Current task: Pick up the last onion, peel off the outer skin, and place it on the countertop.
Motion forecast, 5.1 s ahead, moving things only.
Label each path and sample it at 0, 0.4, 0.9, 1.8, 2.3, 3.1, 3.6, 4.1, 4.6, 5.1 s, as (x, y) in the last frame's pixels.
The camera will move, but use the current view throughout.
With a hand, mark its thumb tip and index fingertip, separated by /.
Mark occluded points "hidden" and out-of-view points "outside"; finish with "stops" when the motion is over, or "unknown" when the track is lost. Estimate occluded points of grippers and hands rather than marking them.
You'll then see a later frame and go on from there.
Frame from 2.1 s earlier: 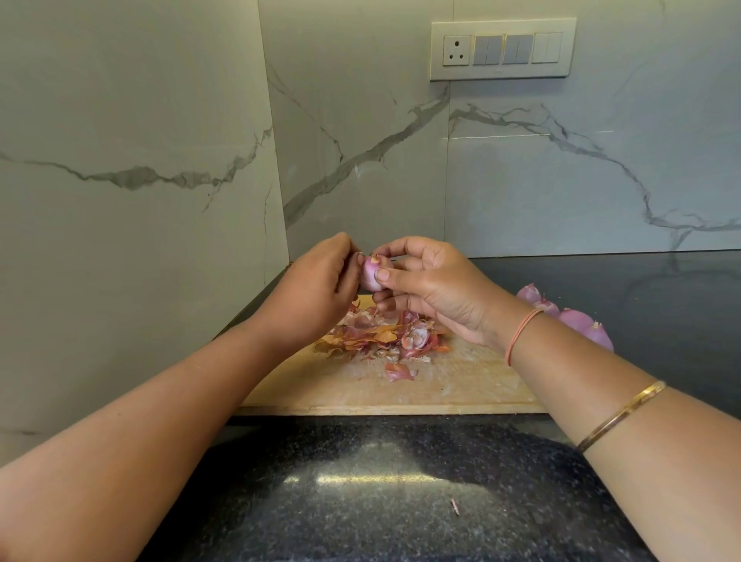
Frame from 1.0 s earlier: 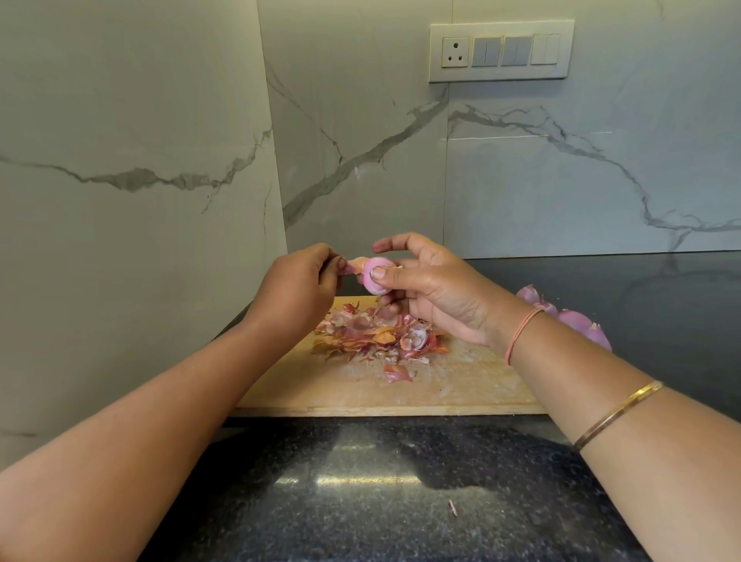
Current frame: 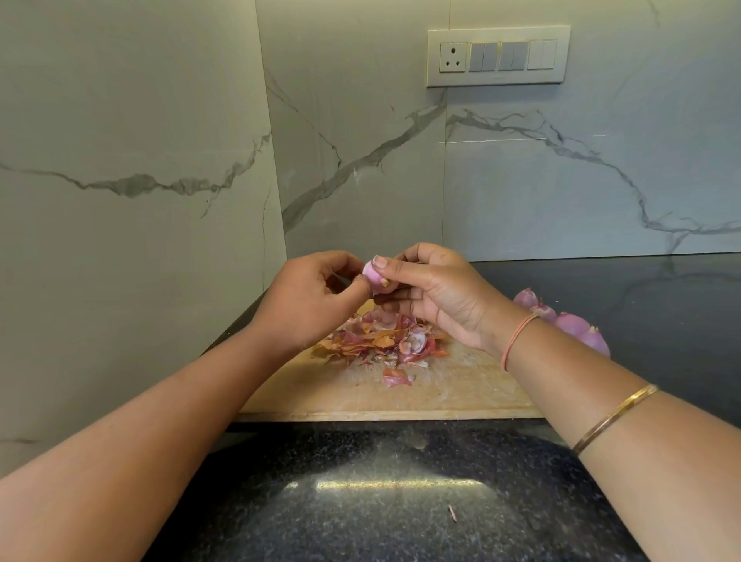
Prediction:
left hand: (379, 267)/(378, 277) (371, 275)/(371, 279) (367, 257)/(363, 281) (353, 258)/(348, 280) (360, 284)/(352, 288) (366, 268)/(354, 282) (345, 260)/(341, 274) (371, 268)/(379, 260) (353, 272)/(357, 274) (361, 270)/(378, 262)
right hand: (371, 265)/(387, 267) (366, 284)/(379, 276) (375, 268)/(378, 271) (369, 279)/(365, 271) (372, 272)/(373, 268) (378, 261)/(370, 273) (376, 281)/(363, 266) (383, 261)/(371, 271) (374, 268)/(369, 274) (364, 296)/(378, 266)

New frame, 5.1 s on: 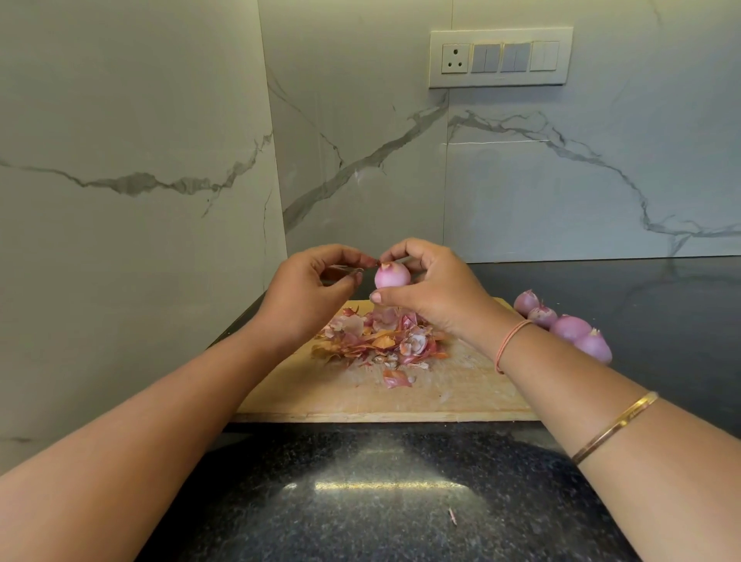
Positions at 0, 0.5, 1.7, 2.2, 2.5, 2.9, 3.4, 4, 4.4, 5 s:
small pink onion: (393, 277) (386, 282) (382, 271) (381, 270) (377, 274) (381, 273) (381, 272) (383, 268) (375, 275) (384, 266)
left hand: (362, 270)/(379, 262) (368, 274)/(375, 272) (357, 263)/(364, 269) (360, 259)/(366, 258) (358, 263)/(362, 264) (360, 263)/(363, 265) (347, 260)/(352, 264) (363, 263)/(365, 264) stops
right hand: (365, 297)/(379, 267) (357, 305)/(364, 276) (367, 282)/(364, 261) (367, 278)/(375, 261) (376, 267)/(365, 271) (385, 251)/(366, 275) (375, 272)/(366, 270) (369, 282)/(377, 262) (356, 294)/(385, 266) (385, 251)/(367, 268)

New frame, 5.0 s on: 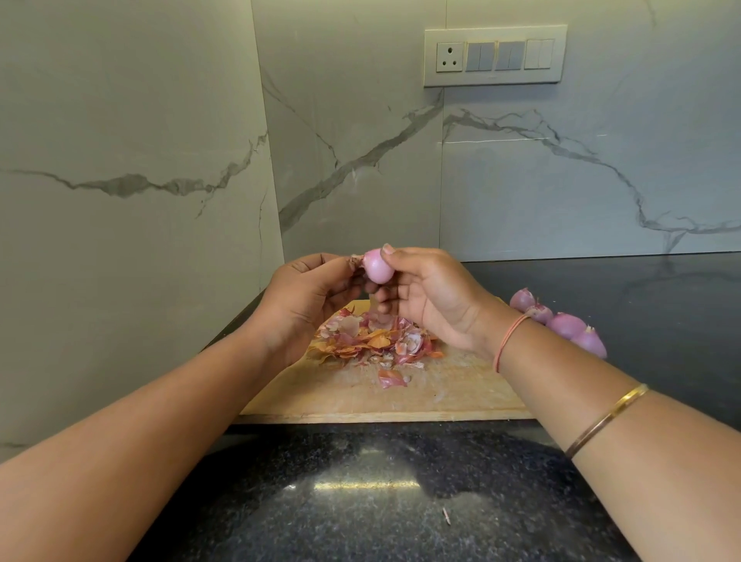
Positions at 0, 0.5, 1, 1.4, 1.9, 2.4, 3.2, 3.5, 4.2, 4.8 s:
left hand: (356, 263)/(362, 266) (358, 268)/(350, 266) (359, 270)/(366, 274) (353, 261)/(357, 266) (347, 264)/(355, 265) (366, 261)/(368, 265) (352, 260)/(360, 285) (344, 243)/(353, 253) (370, 264)/(363, 269) (357, 265)/(363, 275)
right hand: (379, 250)/(361, 268) (386, 245)/(370, 269) (371, 255)/(360, 280) (364, 257)/(349, 264) (362, 268)/(352, 256) (382, 247)/(365, 269) (370, 246)/(369, 272) (379, 240)/(378, 257) (373, 230)/(380, 269) (370, 244)/(379, 264)

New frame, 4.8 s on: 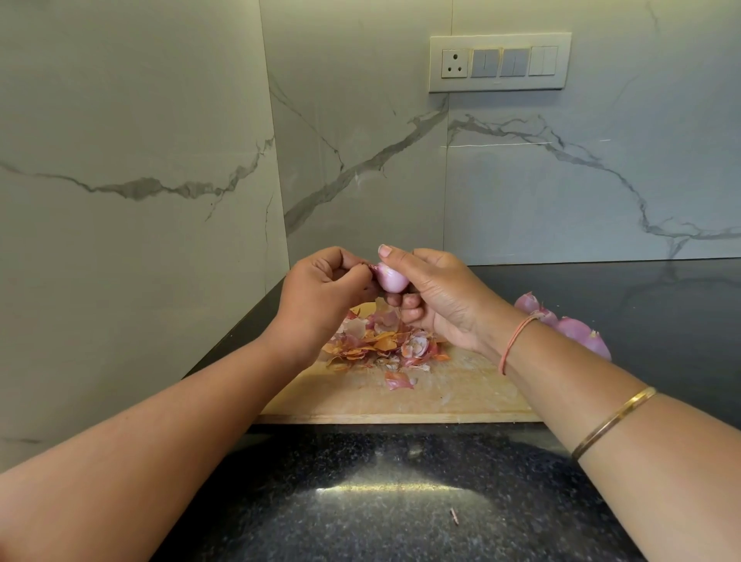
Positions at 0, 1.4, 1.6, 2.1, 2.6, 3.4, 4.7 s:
small pink onion: (391, 276) (382, 280) (378, 275) (383, 273) (388, 271) (382, 275) (564, 301)
left hand: (364, 268)/(370, 278) (364, 279)/(368, 282) (362, 274)/(360, 280) (348, 273)/(355, 279) (346, 277)/(362, 275) (357, 273)/(345, 255) (344, 259)/(333, 264)
right hand: (377, 248)/(386, 267) (362, 303)/(376, 267) (360, 298)/(376, 266) (371, 286)/(376, 263) (375, 284)/(384, 262) (372, 282)/(371, 264) (551, 299)/(561, 286)

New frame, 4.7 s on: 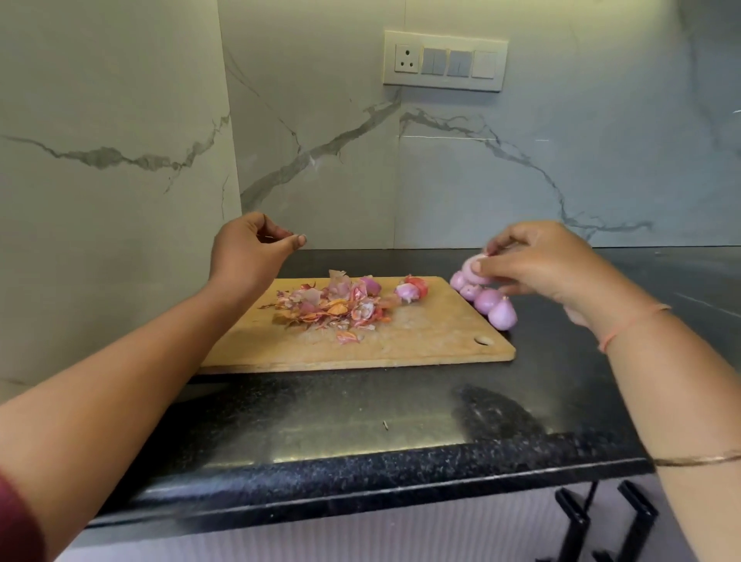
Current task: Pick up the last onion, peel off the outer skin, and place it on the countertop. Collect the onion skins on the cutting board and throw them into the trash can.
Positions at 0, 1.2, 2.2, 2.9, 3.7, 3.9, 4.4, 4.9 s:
small pink onion: (478, 269) hidden (515, 327) stops
pile of onion skins: (332, 307) (332, 307) (339, 305) (327, 306) (330, 309) (323, 324) (305, 294) (294, 271)
left hand: (302, 233)/(291, 237) (350, 282)/(334, 253) (337, 304)/(342, 282) (313, 245)/(329, 280) (302, 245)/(306, 274) (311, 239)/(318, 269) (280, 242)/(312, 262) (282, 238)/(296, 243)
right hand: (470, 267)/(478, 258) (475, 283)/(469, 283) (360, 284)/(365, 271) (327, 255)/(334, 288) (340, 268)/(335, 295) (308, 273)/(308, 299) (310, 259)/(295, 264) (289, 235)/(283, 239)

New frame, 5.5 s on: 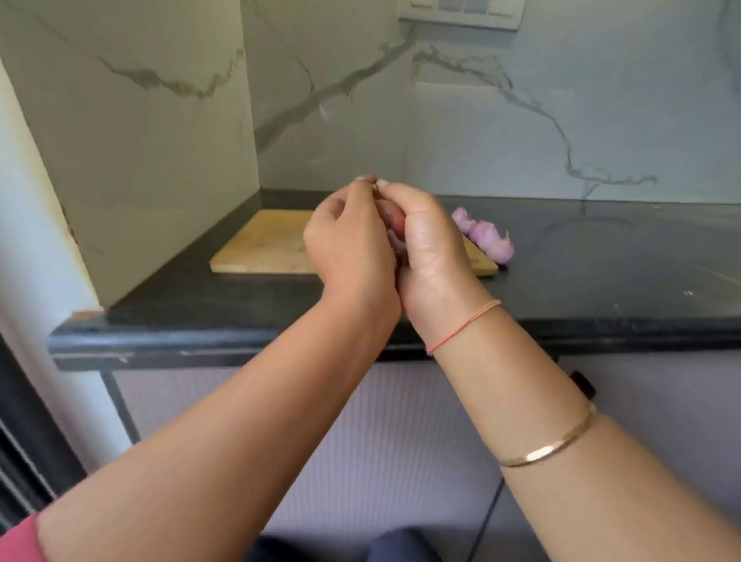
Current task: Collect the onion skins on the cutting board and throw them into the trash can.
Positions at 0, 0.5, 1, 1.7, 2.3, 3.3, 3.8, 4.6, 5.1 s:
pile of onion skins: (393, 226) (618, 515) outside outside outside hidden hidden hidden hidden
small onion skin scraps: (335, 251) (335, 251) (335, 251) (335, 251) (335, 251) (332, 247) (338, 256) (336, 279) (336, 279)
left hand: (370, 186)/(383, 200) (569, 433)/(601, 472) outside outside (471, 447)/(480, 452) (258, 235)/(255, 241) (257, 235)/(255, 251) (252, 234)/(255, 245) (250, 235)/(256, 241)
right hand: (373, 184)/(384, 199) (560, 431)/(587, 474) outside outside (520, 436)/(504, 458) (329, 204)/(329, 211) (291, 223)/(294, 242) (314, 232)/(303, 232) (319, 237)/(293, 256)

